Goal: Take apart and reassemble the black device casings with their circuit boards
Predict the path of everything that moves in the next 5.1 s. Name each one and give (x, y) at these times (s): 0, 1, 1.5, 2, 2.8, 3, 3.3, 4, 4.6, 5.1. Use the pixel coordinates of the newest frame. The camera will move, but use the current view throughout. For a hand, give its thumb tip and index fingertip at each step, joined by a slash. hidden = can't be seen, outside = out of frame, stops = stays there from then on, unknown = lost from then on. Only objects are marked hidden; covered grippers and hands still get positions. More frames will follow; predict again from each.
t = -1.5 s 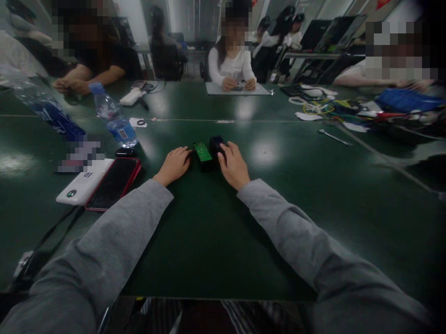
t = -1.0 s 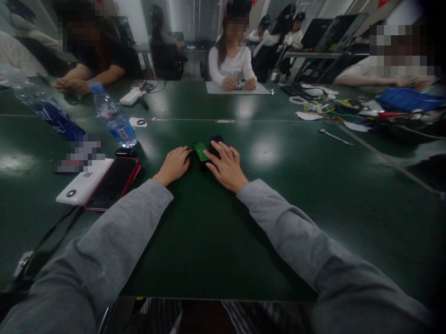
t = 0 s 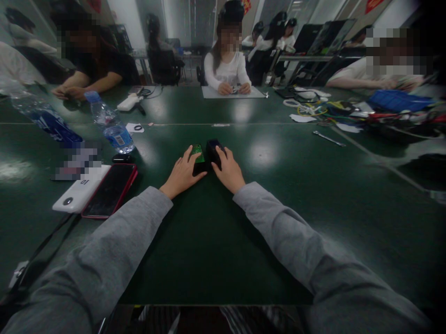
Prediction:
black device casing: (213, 150) (231, 147) (249, 146) stops
black device casing: (199, 167) (197, 167) (198, 167) (197, 167) (199, 167) (202, 167) (205, 164) (208, 157) (200, 159) (200, 164)
green circuit board with small display: hidden (215, 153) (213, 149) (227, 147) (237, 149) stops
left hand: (205, 173)/(201, 153) (205, 172)/(198, 154) (204, 171)/(198, 152) (204, 172)/(197, 151) (204, 173)/(198, 147) (206, 176)/(205, 149) (208, 177)/(206, 146) (207, 163)/(200, 146) (203, 157)/(196, 151) (199, 157)/(188, 144)
right hand: (215, 163)/(217, 147) (232, 153)/(237, 141) (208, 165)/(204, 152) (217, 162)/(220, 150) (203, 160)/(206, 147) (202, 155)/(205, 147) (206, 158)/(207, 150) (215, 150)/(209, 151) (207, 154)/(205, 154) (207, 153)/(201, 156)

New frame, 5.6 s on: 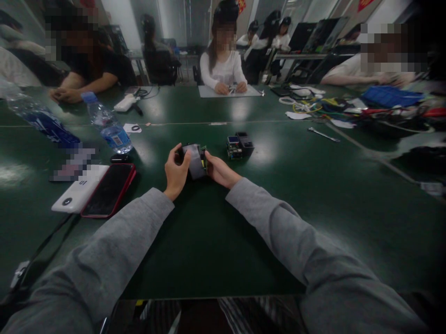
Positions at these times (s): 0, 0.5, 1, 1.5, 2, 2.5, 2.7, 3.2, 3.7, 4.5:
black device casing: (193, 161) (195, 163) (195, 164) (183, 160) (184, 170) hidden hidden hidden hidden (186, 153)
left hand: (189, 152)/(182, 144) (192, 152)/(184, 144) (191, 153)/(189, 148) (179, 148)/(175, 150) (188, 148)/(181, 146) (215, 177)/(208, 151) (214, 178)/(207, 150) (209, 177)/(207, 151) (206, 177)/(205, 152) (204, 172)/(204, 153)
right hand: (203, 150)/(198, 156) (209, 149)/(203, 153) (217, 147)/(208, 155) (217, 149)/(209, 156) (217, 148)/(209, 156) (218, 147)/(211, 155) (218, 147)/(210, 155) (215, 148)/(209, 156) (205, 152)/(208, 152) (200, 160)/(207, 149)

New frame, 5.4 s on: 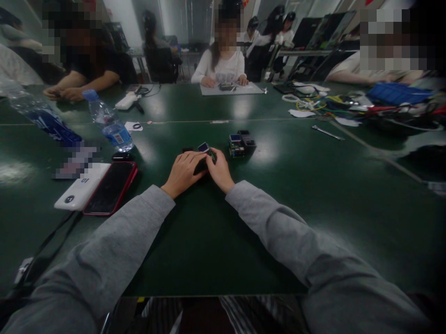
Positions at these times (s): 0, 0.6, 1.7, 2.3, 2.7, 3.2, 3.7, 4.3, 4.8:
black device casing: (187, 151) (187, 151) (187, 151) (187, 151) (187, 151) (187, 151) (187, 151) (190, 167) (188, 163)
green circuit board with small display: (237, 146) (237, 146) (237, 146) (237, 146) (235, 143) (231, 145) (227, 146) stops
left hand: (204, 170)/(207, 156) (203, 169)/(207, 157) (204, 165)/(206, 157) (201, 161)/(204, 157) (204, 165)/(205, 159) (207, 169)/(212, 161) (206, 169)/(212, 162) (190, 156)/(194, 154) (180, 152)/(184, 146)
right hand: (207, 156)/(209, 148) (211, 153)/(210, 148) (213, 151)/(210, 147) (214, 153)/(211, 140) (227, 160)/(224, 153) (222, 165)/(217, 161) (224, 162)/(219, 161) (245, 152)/(246, 142) (250, 149)/(247, 151)

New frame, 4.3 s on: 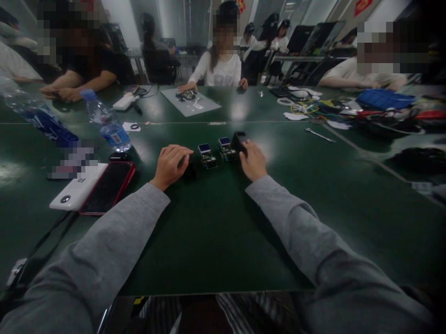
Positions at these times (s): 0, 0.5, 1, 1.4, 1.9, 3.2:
black device casing: (188, 167) (186, 163) (190, 169) (193, 165) (188, 147) (191, 149)
left hand: (188, 156)/(192, 154) (178, 153)/(182, 146) (201, 174)/(200, 154) (202, 171)/(202, 152) (203, 166)/(209, 156) (193, 161)/(197, 153)
right hand: (242, 153)/(243, 142) (247, 150)/(243, 151) stops

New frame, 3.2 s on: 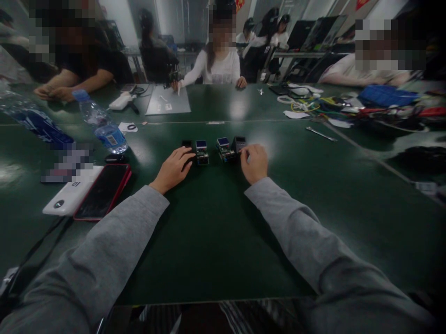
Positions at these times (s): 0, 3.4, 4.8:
left hand: (190, 163)/(195, 155) (235, 216)/(238, 232) (175, 160)/(177, 152)
right hand: (244, 151)/(240, 153) (243, 155)/(242, 148) (241, 150)/(250, 145)

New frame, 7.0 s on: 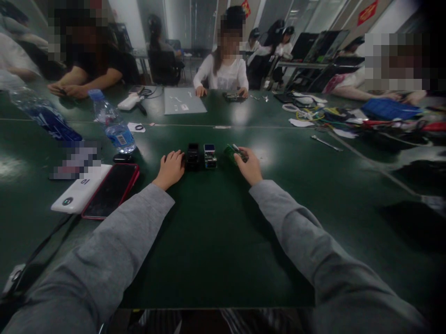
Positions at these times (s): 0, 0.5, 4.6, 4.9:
black device casing: (414, 223) (414, 223) hidden (237, 159)
right hand: (235, 154)/(237, 149) (243, 149)/(241, 154) unknown

